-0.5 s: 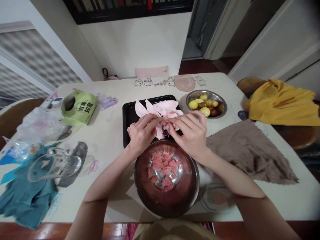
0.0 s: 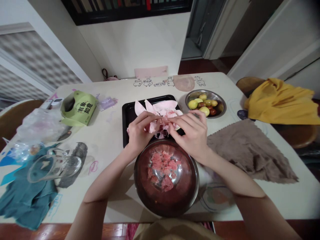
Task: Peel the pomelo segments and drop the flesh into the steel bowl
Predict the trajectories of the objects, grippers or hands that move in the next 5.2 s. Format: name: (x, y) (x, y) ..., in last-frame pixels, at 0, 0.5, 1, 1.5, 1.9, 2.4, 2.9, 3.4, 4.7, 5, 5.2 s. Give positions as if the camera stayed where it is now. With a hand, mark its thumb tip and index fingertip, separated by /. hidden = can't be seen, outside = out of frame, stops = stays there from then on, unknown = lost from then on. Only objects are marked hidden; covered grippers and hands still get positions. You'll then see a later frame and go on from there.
pink pomelo segment: (158, 125) (152, 122) (155, 125) (152, 121) (151, 121) (156, 119) (158, 122) (155, 123) (158, 122) (161, 121) (158, 119)
left hand: (159, 121)/(163, 119) (158, 119)/(160, 119) (158, 125)/(162, 123) (157, 123)/(159, 124) (163, 121)/(153, 124) (160, 119)/(158, 121) (160, 120)/(163, 119) (163, 124)/(161, 121) unknown
right hand: (171, 123)/(169, 124) (170, 129)/(167, 130) (161, 155)/(160, 157) (166, 150)/(162, 152) (174, 135)/(172, 137) (176, 136)/(172, 138) (168, 129)/(163, 129) (162, 126)/(160, 127) (165, 126)/(164, 127) (167, 124)/(165, 123) (165, 127)/(160, 122)

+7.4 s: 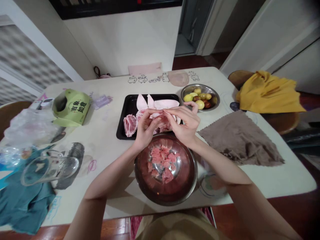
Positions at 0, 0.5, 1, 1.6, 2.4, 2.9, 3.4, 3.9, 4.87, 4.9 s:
pink pomelo segment: (158, 118) (158, 122) (159, 123) (159, 117) (148, 112) (140, 106) (134, 106) (132, 106) (156, 117) (156, 117)
left hand: (161, 119)/(160, 114) (166, 123)/(162, 121) (164, 124)/(161, 123) (160, 121)/(156, 118) (149, 111)/(146, 108) (143, 106)/(139, 102) (139, 105)/(134, 100) (136, 104)/(132, 101) (162, 120)/(160, 115) (162, 120)/(160, 116)
right hand: (167, 113)/(163, 113) (169, 119)/(160, 120) (169, 113)/(162, 119) (178, 102)/(172, 106) (165, 111)/(161, 109) (160, 119)/(157, 118) (150, 128)/(148, 132) (150, 130)/(146, 132) (166, 116)/(164, 115) (166, 117)/(163, 115)

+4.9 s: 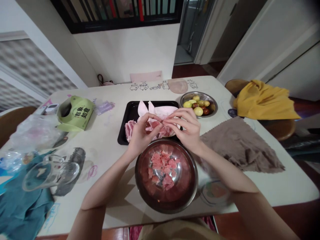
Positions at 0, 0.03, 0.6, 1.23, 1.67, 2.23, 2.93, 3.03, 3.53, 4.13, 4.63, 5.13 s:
left hand: (163, 126)/(160, 121) (163, 126)/(160, 122) (160, 123)/(160, 124) (154, 117)/(155, 118) (154, 117)/(152, 117) (154, 116)/(154, 118) (154, 115)/(154, 116) (154, 115)/(155, 116) (156, 117)/(157, 118) (157, 117)/(158, 118) (156, 117)/(157, 118) (154, 115)/(155, 116)
right hand: (167, 123)/(164, 121) (167, 123)/(164, 122) (167, 124)/(163, 122) (163, 138)/(162, 140) (162, 141)/(162, 143) (163, 139)/(160, 141) (168, 155)/(156, 151) (167, 164)/(154, 158) (171, 168)/(158, 166) (170, 156)/(165, 155) (172, 150)/(162, 148) (167, 134)/(164, 135)

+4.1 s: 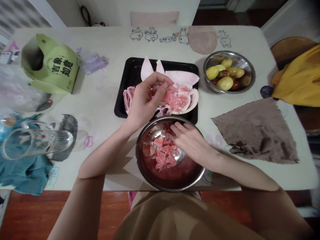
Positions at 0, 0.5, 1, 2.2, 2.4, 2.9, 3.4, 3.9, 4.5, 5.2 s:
right hand: (176, 136)/(170, 134) (183, 132)/(170, 127) (181, 111)/(176, 112) (186, 143)/(171, 136) (182, 142)/(167, 135) (182, 141)/(165, 133) (194, 144)/(181, 141) (192, 142)/(176, 135) (177, 149)/(168, 144) (189, 139)/(178, 141)

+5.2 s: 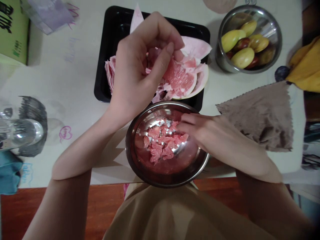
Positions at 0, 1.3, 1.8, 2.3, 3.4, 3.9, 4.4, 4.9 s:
pink pomelo segment: (165, 65) (167, 66) (168, 69) (172, 68) (178, 48) (192, 60) (206, 72) (206, 48)
left hand: (181, 53)/(187, 53) (180, 49)/(187, 51) (183, 52)/(188, 53) (195, 41)/(186, 43) outside/(181, 14) (194, 52)/(190, 39) (200, 79)/(205, 52) (208, 64)/(198, 34)
right hand: (191, 130)/(177, 132) (181, 149)/(159, 145) (182, 126)/(176, 127) (171, 132)/(160, 136) (227, 32)/(201, 50) (227, 49)/(214, 38) (254, 49)/(240, 24) (251, 34)/outside

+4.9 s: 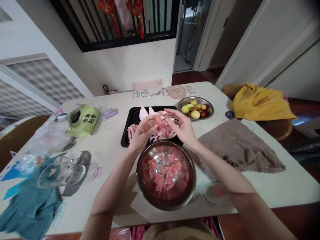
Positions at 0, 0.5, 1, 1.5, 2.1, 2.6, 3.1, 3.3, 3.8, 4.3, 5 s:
pink pomelo segment: (159, 122) (161, 124) (158, 124) (157, 124) (149, 122) (152, 121) (156, 122) (157, 122) (154, 122) (154, 124) (154, 126)
left hand: (160, 125)/(158, 119) (162, 125)/(163, 122) (162, 125)/(162, 123) (159, 124)/(158, 130) (151, 119)/(153, 116) (155, 127)/(156, 116) (160, 129)/(158, 116) (162, 130)/(159, 116) (160, 127)/(155, 118) (161, 129)/(156, 119) (159, 128)/(156, 120)
right hand: (165, 120)/(164, 110) (164, 121)/(162, 119) (162, 124)/(157, 120) (162, 122)/(160, 121) (159, 136)/(158, 135) (165, 153)/(161, 159) (156, 126)/(159, 127) (155, 126)/(159, 128) (163, 125)/(159, 126) (159, 127)/(156, 126) (159, 128)/(158, 130)

